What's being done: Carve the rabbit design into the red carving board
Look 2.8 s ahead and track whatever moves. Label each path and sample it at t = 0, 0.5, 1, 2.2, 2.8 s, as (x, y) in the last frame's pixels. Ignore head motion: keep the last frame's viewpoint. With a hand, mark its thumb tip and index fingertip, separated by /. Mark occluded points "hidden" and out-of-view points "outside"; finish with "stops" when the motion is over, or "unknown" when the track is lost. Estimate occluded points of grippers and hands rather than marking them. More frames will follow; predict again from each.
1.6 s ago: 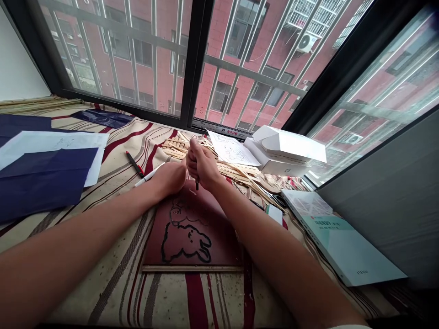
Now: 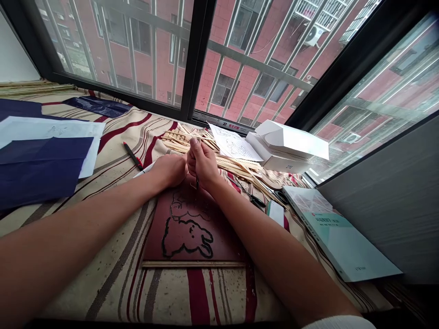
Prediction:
red carving board with rabbit design: (192, 225) (192, 226) (194, 226) (199, 215) (199, 216)
slim metal carving knife: (196, 165) (192, 166) (195, 164) (196, 156) (191, 157)
left hand: (182, 165)/(181, 165) (181, 168)/(185, 162) (183, 167)/(185, 158) (183, 166)/(182, 170) (186, 169)/(188, 174)
right hand: (191, 129)/(196, 154) (183, 132)/(190, 159) (191, 131)/(197, 158) (191, 118)/(196, 149) (184, 121)/(191, 154)

